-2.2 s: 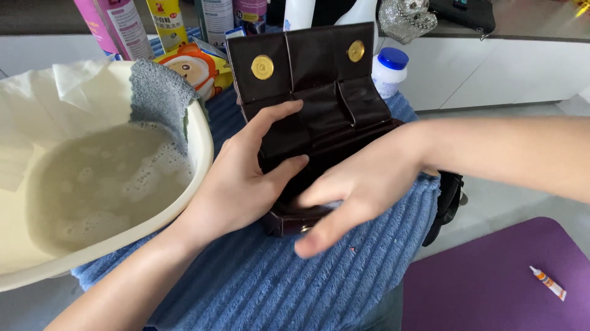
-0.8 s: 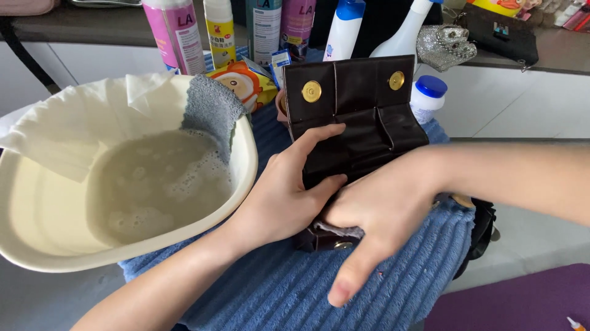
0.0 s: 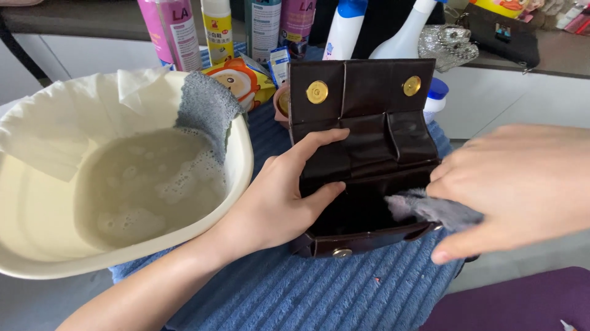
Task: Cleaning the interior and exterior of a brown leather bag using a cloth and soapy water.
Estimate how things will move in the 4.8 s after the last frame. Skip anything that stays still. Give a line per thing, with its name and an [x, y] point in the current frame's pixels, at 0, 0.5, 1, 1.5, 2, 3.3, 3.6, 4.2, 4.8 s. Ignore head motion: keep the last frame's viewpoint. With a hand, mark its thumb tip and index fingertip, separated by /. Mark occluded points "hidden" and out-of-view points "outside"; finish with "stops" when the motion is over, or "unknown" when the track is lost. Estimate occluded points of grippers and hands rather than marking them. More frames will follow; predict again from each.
dark brown leather bag: [366, 164] [367, 164] [372, 166] [368, 160] [362, 156] [363, 160] [362, 165] [315, 160] [361, 139]
gray and pink cloth: [431, 209] [417, 211] [406, 212] [399, 210] [392, 208] [430, 173] [462, 143] [361, 170] [340, 173]
right hand: [432, 264]/[460, 226] [359, 307]/[354, 259] [448, 258]/[446, 221] [402, 287]/[360, 217] [412, 243]/[438, 211] [462, 165]/[441, 147] [451, 144]/[435, 78] [376, 216]/[347, 155] [352, 207]/[349, 194]

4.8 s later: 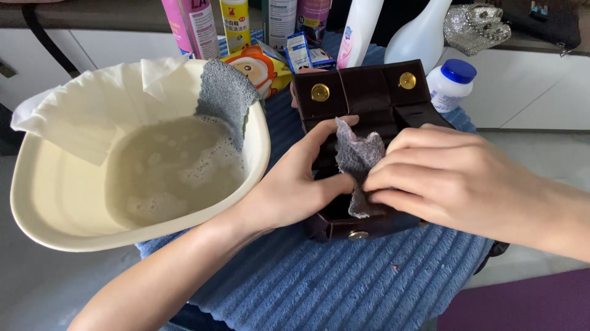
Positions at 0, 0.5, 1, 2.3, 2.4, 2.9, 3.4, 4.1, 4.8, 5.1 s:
dark brown leather bag: [383, 129] [373, 127] [355, 145] [379, 146] [382, 146] [382, 147] [381, 152] [379, 154] [379, 167] [375, 178]
gray and pink cloth: [360, 164] [354, 156] [371, 154] [383, 187] [380, 194] [374, 203] [406, 185] [441, 176] [435, 188] [385, 165]
left hand: [351, 181]/[358, 121] [339, 167]/[356, 117] [333, 162]/[352, 109] [337, 163]/[351, 111] [335, 162]/[352, 111] [334, 165]/[352, 111] [337, 166]/[354, 113] [340, 166]/[354, 113] [339, 170]/[353, 119] [340, 170]/[352, 118]
right hand: [371, 199]/[369, 185] [363, 192]/[370, 174] [376, 200]/[374, 175] [378, 213]/[385, 211] [374, 216]/[385, 221] [363, 226]/[391, 221] [403, 196]/[445, 200] [410, 220]/[453, 185] [398, 213]/[448, 202] [416, 175]/[433, 190]

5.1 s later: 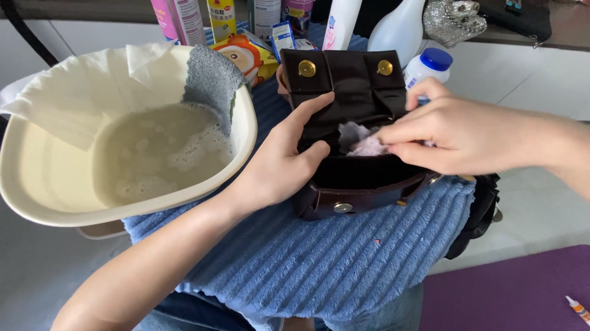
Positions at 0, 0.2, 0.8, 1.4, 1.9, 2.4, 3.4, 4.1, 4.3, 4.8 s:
dark brown leather bag: [355, 152] [359, 157] [359, 162] [372, 134] [363, 133] [362, 133] [368, 132] [340, 123] [347, 120] [368, 117]
gray and pink cloth: [364, 141] [359, 134] [338, 144] [411, 135] [409, 124] [406, 105] [399, 57] [371, 128] [374, 135] [348, 143]
left hand: [322, 144]/[333, 96] [323, 145]/[333, 95] [321, 141]/[335, 116] [329, 156]/[348, 99] [327, 149]/[341, 96] [328, 150]/[341, 98] [347, 166]/[347, 138] [329, 162]/[351, 155] [335, 168]/[347, 150] [353, 181]/[352, 131]
right hand: [393, 148]/[409, 161] [391, 152]/[366, 153] [336, 113]/[322, 108] [410, 141]/[397, 79] [419, 141]/[410, 136] [420, 132]/[391, 146] [445, 23]/[440, 26] [370, 171]/[362, 144] [374, 172]/[359, 145] [363, 187]/[364, 172]

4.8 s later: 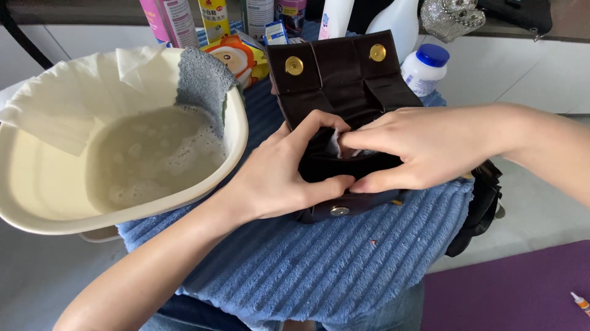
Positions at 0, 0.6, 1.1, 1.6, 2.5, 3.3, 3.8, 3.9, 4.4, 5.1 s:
dark brown leather bag: [360, 120] [356, 119] [361, 117] [354, 122] [350, 125] [356, 129] [355, 132] [350, 134] [355, 134] [373, 148]
gray and pink cloth: [341, 145] hidden hidden hidden [399, 134] [430, 74] [401, 116] [375, 126] [416, 112] [324, 78]
left hand: [345, 185]/[345, 134] [350, 233]/[352, 132] [344, 219]/[354, 135] [343, 216]/[353, 136] [342, 211]/[348, 141] [342, 205]/[351, 143] [346, 202]/[354, 168] [346, 202]/[354, 168] [343, 196]/[353, 168] [341, 215]/[360, 187]
right hand: [357, 190]/[359, 175] [331, 202]/[379, 199] [365, 183]/[383, 171] [356, 189]/[404, 168] [416, 137]/[392, 132] [438, 59]/[405, 65] [393, 131]/[394, 121] [373, 136]/[367, 123] [406, 122]/[414, 109] [294, 78]/[308, 67]

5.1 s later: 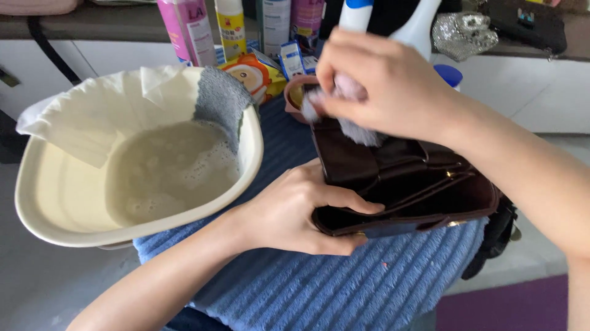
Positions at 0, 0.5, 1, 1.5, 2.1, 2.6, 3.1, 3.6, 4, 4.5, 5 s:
dark brown leather bag: [395, 173] [383, 169] [388, 159] [389, 153] [385, 156] [386, 158] [386, 157] [387, 161] [388, 161] [392, 163] [394, 160]
gray and pink cloth: [346, 103] [404, 158] [393, 111] [452, 88] [455, 112] [410, 130] [470, 126] [412, 133] [423, 130] [415, 136] [469, 116]
left hand: [361, 238]/[381, 210] [359, 231]/[376, 202] [360, 226]/[376, 197] [358, 221]/[375, 194] [358, 219]/[376, 191] [361, 221]/[375, 192] [359, 220]/[375, 193] [361, 223]/[378, 195] [361, 223]/[377, 194] [366, 224]/[380, 197] [366, 226]/[381, 198]
right hand: [316, 101]/[331, 92] [399, 149]/[377, 148] [420, 105]/[390, 110] [491, 85]/[437, 99] [534, 111]/[470, 115] [475, 129]/[417, 139] [514, 121]/[469, 132] [419, 149]/[401, 144] [429, 139]/[432, 146] [427, 154]/[397, 136] [462, 120]/[449, 107]

